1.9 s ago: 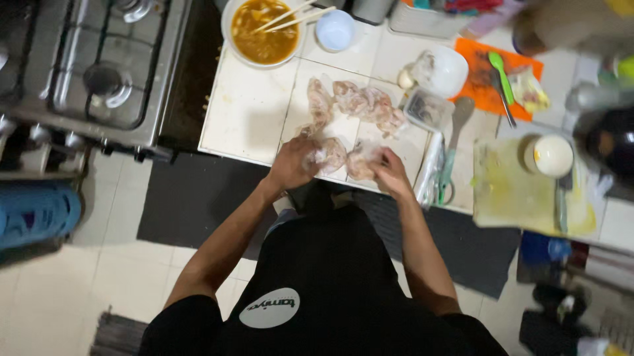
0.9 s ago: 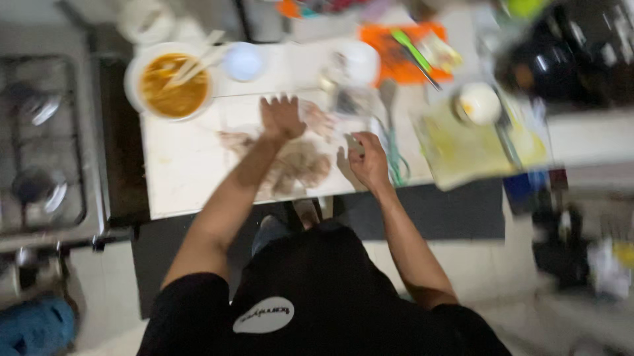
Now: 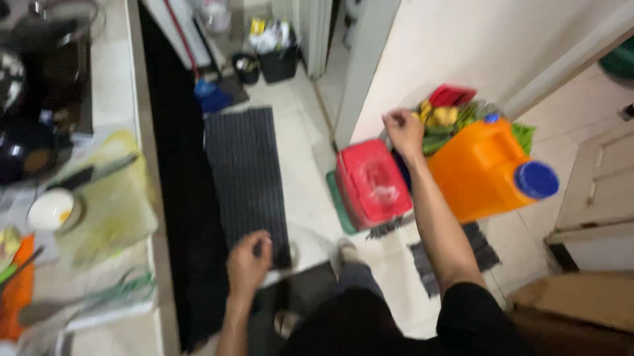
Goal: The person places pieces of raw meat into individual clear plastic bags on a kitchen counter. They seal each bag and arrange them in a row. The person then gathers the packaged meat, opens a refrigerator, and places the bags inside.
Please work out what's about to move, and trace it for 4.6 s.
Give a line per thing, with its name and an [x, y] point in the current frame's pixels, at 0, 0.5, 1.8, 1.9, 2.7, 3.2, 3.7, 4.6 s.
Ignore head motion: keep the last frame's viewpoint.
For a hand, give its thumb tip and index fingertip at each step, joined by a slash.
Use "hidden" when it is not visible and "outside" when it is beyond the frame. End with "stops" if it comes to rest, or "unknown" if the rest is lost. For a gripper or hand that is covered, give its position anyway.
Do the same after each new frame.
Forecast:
white marker pen: hidden [360, 21] [433, 82] [430, 32] outside outside [422, 10] [348, 152]
black marker cap: hidden [363, 7] [369, 157] [379, 156] [348, 163] [336, 167] [320, 167] [332, 155]
left hand: [264, 238]/[262, 232] [315, 219]/[313, 213] [376, 160]/[368, 172] [390, 156]/[389, 158] [357, 161]/[354, 165] [347, 164]/[350, 170] [315, 164]/[323, 172] [325, 141]/[325, 139]
right hand: [385, 117]/[389, 117] [352, 16]/[364, 13] [436, 95]/[432, 82] [429, 42]/[430, 27] outside outside [407, 10]/[409, 6] [358, 154]/[354, 146]

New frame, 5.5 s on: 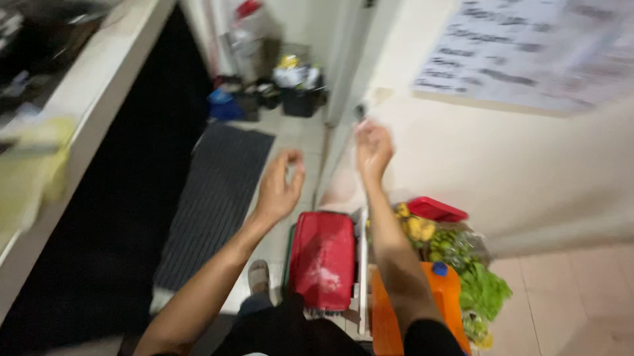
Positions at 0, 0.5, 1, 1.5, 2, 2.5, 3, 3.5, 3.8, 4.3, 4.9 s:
pair of clear bags of raw meat: hidden hidden outside outside outside outside outside outside outside outside [20, 229]
white marker pen: [363, 122] [341, 80] hidden hidden hidden hidden hidden hidden hidden hidden hidden
black marker cap: [361, 112] [347, 67] hidden hidden hidden hidden hidden hidden hidden hidden hidden
left hand: [303, 165]/[299, 152] [229, 252]/[233, 248] [165, 248]/[170, 243] [40, 258]/[44, 253] [24, 236]/outside [30, 227]/outside outside outside outside outside outside/[8, 202]
right hand: [360, 125]/[368, 130] [336, 80]/[349, 75] [373, 96]/[381, 88] [129, 200]/[134, 205] [94, 163]/[91, 142] [57, 214]/[11, 211] [45, 194]/[35, 182] outside [46, 151]/[4, 142] [30, 144]/[20, 146] outside

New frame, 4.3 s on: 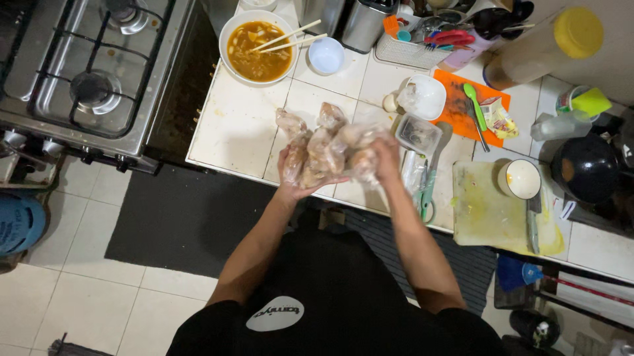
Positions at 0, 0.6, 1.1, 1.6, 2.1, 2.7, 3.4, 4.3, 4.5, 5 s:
clear bag of raw meat: [325, 153] [305, 172] [298, 177] [248, 232] outside outside outside outside outside outside
pair of clear bags of raw meat: [300, 165] [298, 181] [289, 191] [251, 236] outside outside outside outside outside outside
two clear bags of raw meat: [364, 153] [313, 167] [324, 183] [266, 239] outside outside outside outside outside outside
clear bag of raw meat: [291, 125] [291, 125] [322, 110] [256, 187] outside outside outside outside outside outside
clear bag of raw meat: [331, 117] [331, 117] [347, 104] [263, 197] outside outside outside outside outside outside
dark freezer door with white lining: hidden hidden hidden hidden hidden hidden hidden outside outside [193, 305]
left hand: [285, 145]/[325, 132] [286, 149]/[312, 138] [265, 171]/[290, 149] [222, 222]/[237, 190] outside outside outside outside outside outside
right hand: [372, 142]/[368, 133] [309, 174]/[307, 139] [323, 122]/[333, 106] [262, 216]/[245, 194] outside outside outside outside outside [221, 255]/[234, 241]

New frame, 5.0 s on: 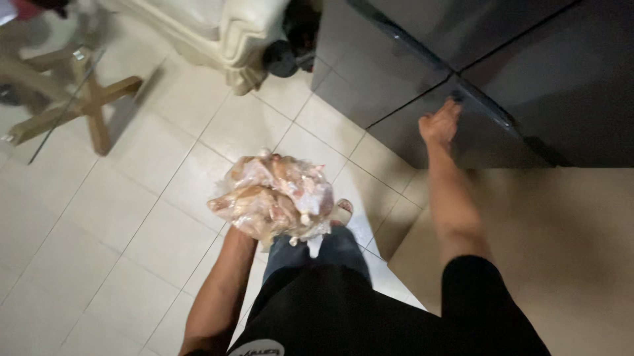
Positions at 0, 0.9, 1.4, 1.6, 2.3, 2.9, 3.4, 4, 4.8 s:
clear bag of raw meat: [272, 198] hidden hidden hidden hidden hidden [406, 103] [430, 96] hidden
pair of clear bags of raw meat: [258, 210] hidden hidden hidden hidden hidden [395, 107] [419, 94] hidden
two clear bags of raw meat: [303, 194] hidden hidden hidden hidden hidden [433, 108] [448, 103] hidden
clear bag of raw meat: [258, 175] hidden hidden hidden hidden hidden [408, 83] [426, 81] hidden
clear bag of raw meat: [288, 177] hidden hidden hidden hidden hidden [429, 93] [445, 90] hidden
dark freezer door with white lining: [451, 129] [497, 153] [535, 186] stops
clear plastic freezer drawer: hidden [477, 72] [477, 72] [477, 72] [443, 71] [446, 87] [463, 91] [437, 96] [397, 87]
right hand: [430, 114]/[454, 97] [435, 213]/[463, 210] [424, 234]/[424, 232] [401, 179]/[395, 180] [438, 86]/[450, 71] [422, 119]/[426, 115] [442, 134]/[435, 138] [419, 156]/[429, 153] [397, 99]/[407, 86]

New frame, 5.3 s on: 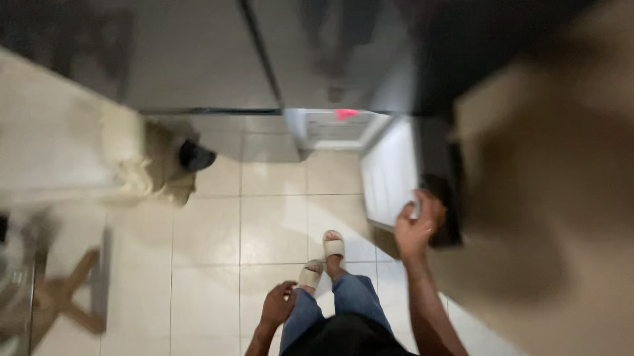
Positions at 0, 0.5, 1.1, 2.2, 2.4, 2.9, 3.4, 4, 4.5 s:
dark freezer door with white lining: [408, 178] outside hidden hidden hidden hidden hidden hidden hidden
left hand: [295, 289]/[295, 282] [254, 337]/[250, 328] outside outside outside [516, 309]/[514, 301] [564, 278]/[559, 269] outside outside
right hand: [413, 207]/[415, 197] [213, 345]/[206, 352] outside outside outside outside [565, 301]/[553, 296] outside outside

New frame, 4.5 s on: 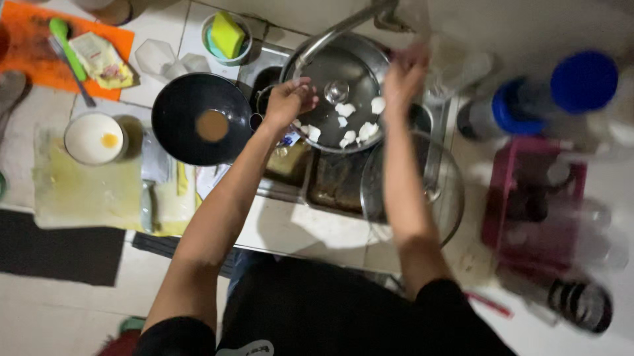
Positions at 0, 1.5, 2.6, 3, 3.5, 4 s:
left hand: [305, 84]/[310, 79] [197, 285]/[196, 272] outside outside outside outside
right hand: [395, 46]/[396, 40] [209, 260]/[202, 244] outside outside outside outside

